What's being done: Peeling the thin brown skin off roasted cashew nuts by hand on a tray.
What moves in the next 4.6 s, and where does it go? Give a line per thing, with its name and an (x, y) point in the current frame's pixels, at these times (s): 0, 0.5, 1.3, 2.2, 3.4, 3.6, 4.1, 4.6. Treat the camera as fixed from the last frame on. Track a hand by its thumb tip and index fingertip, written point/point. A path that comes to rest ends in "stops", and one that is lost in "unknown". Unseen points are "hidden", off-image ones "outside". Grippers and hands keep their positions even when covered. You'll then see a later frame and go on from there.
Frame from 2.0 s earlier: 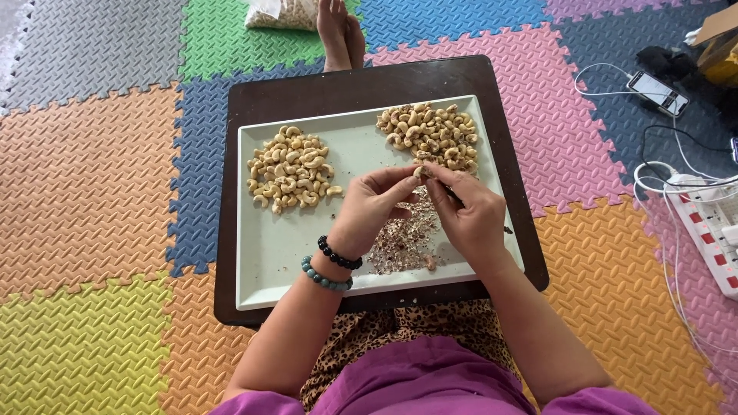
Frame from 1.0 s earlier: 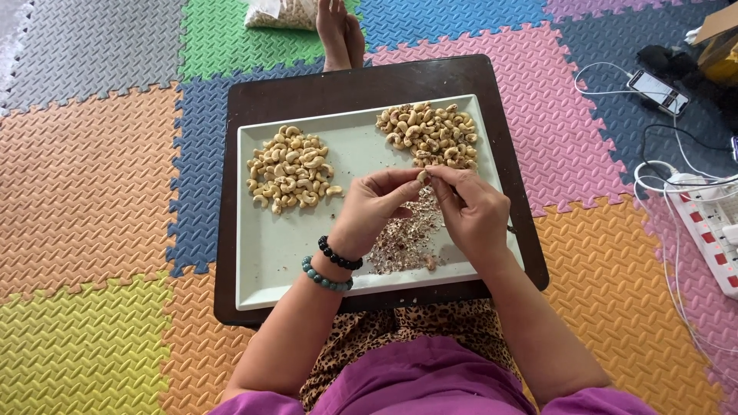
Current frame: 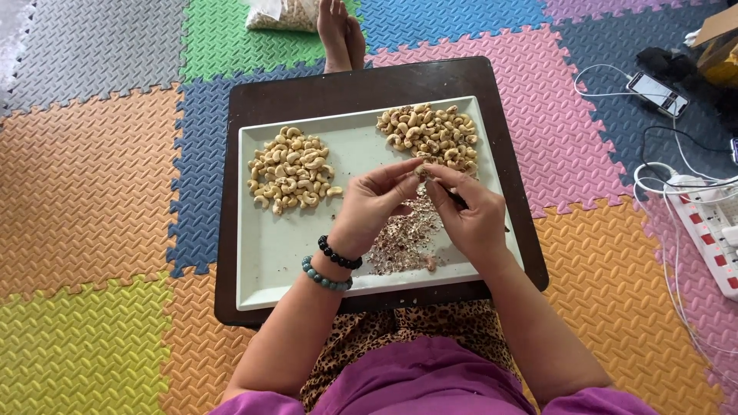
small black-handled peeling knife: (454, 197) (452, 204) (454, 201) (452, 203) (460, 198) (455, 200) (459, 199) (489, 190)
cashew nut: (420, 171) (418, 175) (414, 178) (418, 177) (421, 174) (421, 177) (422, 176) (394, 160)
left hand: (417, 181)/(418, 163) (421, 186)/(419, 169) (410, 170)/(416, 164) (418, 186)/(417, 168) (419, 186)/(414, 171) (418, 185)/(415, 171) (408, 175)/(416, 173) (323, 135)/(319, 133)
right hand: (429, 182)/(428, 167) (427, 182)/(422, 177) (428, 185)/(425, 176) (423, 188)/(420, 177) (436, 181)/(431, 171) (430, 184)/(430, 171) (436, 181)/(432, 174) (468, 169)/(465, 158)

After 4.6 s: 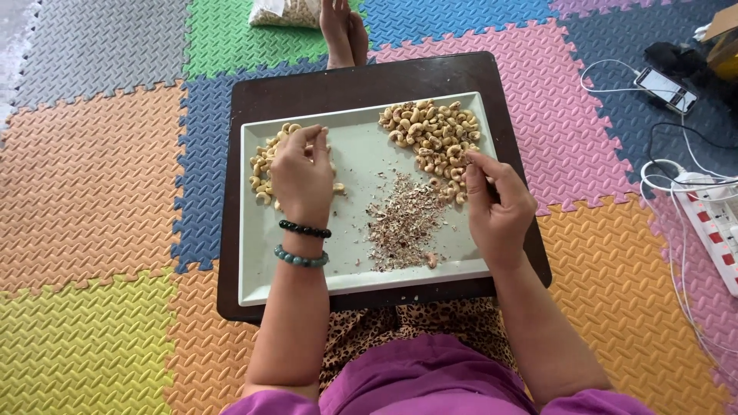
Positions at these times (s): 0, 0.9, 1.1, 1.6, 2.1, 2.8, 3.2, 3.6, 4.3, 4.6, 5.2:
small black-handled peeling knife: (491, 188) (482, 193) (464, 199) (457, 203) (457, 206) (457, 206) (459, 201) stops
cashew nut: (396, 157) (347, 128) stops
left hand: (325, 132)/(321, 131) (420, 173)/(431, 162) (410, 178)/(412, 156) (419, 190)/(418, 163) (423, 192)/(417, 168) (426, 192)/(419, 171) (424, 186)/(416, 183) (423, 181)/(415, 161) (425, 186)/(416, 164) (423, 182)/(414, 157) (425, 184)/(418, 162)
right hand: (470, 166)/(467, 155) (459, 171)/(461, 164) (438, 181)/(437, 175) (432, 187)/(428, 177) (429, 190)/(426, 178) (429, 188)/(423, 180) (431, 183)/(426, 173) stops

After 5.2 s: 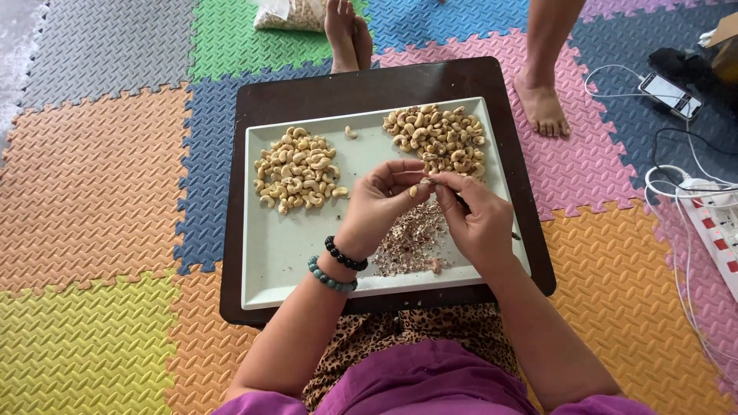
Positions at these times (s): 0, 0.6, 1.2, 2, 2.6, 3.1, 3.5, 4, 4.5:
small black-handled peeling knife: (461, 203) (472, 200) (473, 200) (474, 194) (474, 196) (476, 193) (468, 197) (488, 194) (488, 194)
left hand: (427, 187)/(420, 166) (387, 177)/(400, 155) (337, 157)/(337, 121) (409, 330)/(414, 336) (413, 333)/(424, 333) (421, 176)/(426, 162) (424, 176)/(428, 165) (342, 137)/(339, 134) (390, 141)/(399, 136)
right hand: (436, 184)/(432, 176) (446, 181)/(445, 163) (447, 181)/(445, 162) (448, 175)/(449, 157) (447, 177)/(449, 157) (453, 173)/(452, 151) (437, 179)/(435, 164) (462, 174)/(463, 156) (463, 175)/(465, 156)

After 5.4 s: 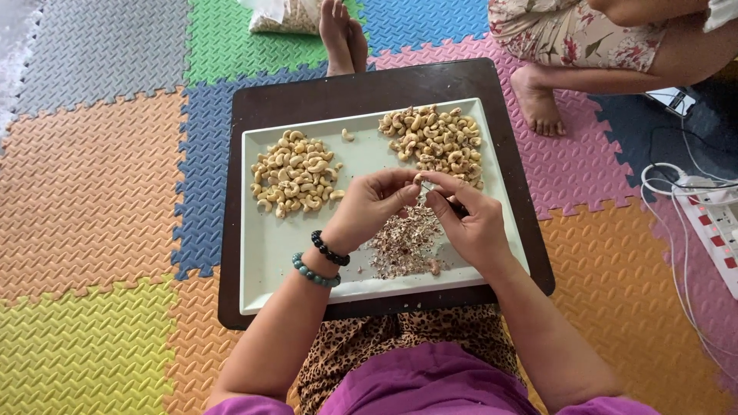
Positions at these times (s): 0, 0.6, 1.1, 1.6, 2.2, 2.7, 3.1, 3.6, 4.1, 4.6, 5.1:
right hand: (425, 193)/(422, 173) (423, 200)/(425, 178) (420, 196)/(420, 176) (422, 198)/(419, 174) (427, 194)/(418, 181) (418, 198)/(413, 180) (422, 194)/(413, 185) (419, 195)/(413, 184) (423, 194)/(417, 181) (424, 194)/(420, 184) (429, 190)/(423, 173)

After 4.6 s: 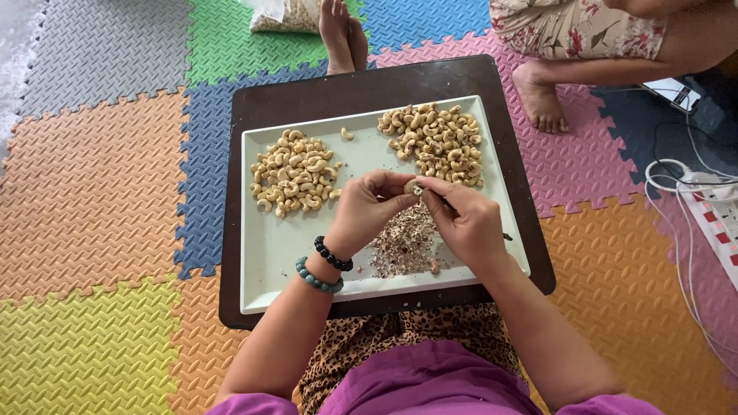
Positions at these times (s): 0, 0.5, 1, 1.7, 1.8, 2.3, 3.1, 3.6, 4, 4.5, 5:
left hand: (419, 199)/(412, 179) (412, 184)/(410, 162) (410, 189)/(415, 163) (409, 190)/(416, 175) (408, 188)/(416, 178) (406, 185)/(414, 168) (410, 190)/(415, 169) (409, 193)/(416, 179) (404, 192)/(416, 182) (407, 194)/(419, 179) (400, 181)/(408, 170)

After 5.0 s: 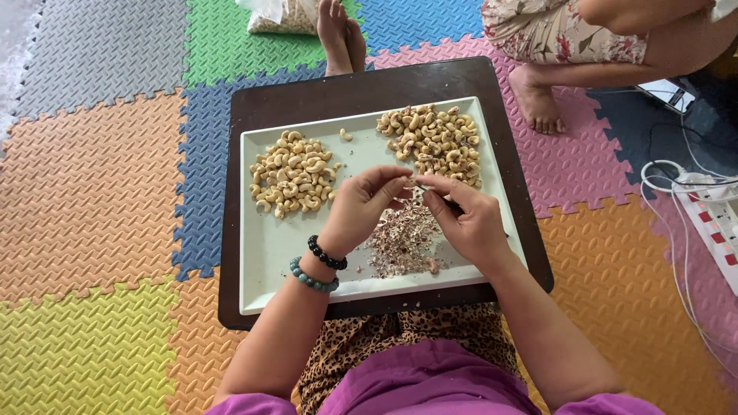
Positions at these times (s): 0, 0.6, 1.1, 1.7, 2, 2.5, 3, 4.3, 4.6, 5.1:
small black-handled peeling knife: (452, 205) (450, 208) (449, 209) (452, 207) (453, 207) (455, 206) (454, 208) (485, 198) (480, 197) (467, 199)
left hand: (399, 180)/(407, 169) (400, 185)/(408, 173) (402, 187)/(408, 176) (402, 183)/(409, 174) (403, 181)/(410, 176) (406, 186)/(413, 178) (405, 187)/(411, 181) (325, 151)/(325, 139) (378, 146)/(394, 141) (414, 174)/(416, 160)
right hand: (424, 192)/(419, 176) (417, 200)/(416, 187) (418, 200)/(418, 180) (421, 192)/(414, 179) (425, 190)/(415, 176) (435, 187)/(427, 172) (427, 191)/(417, 177) (467, 174)/(459, 161) (464, 174)/(457, 161) (446, 182)/(441, 168)

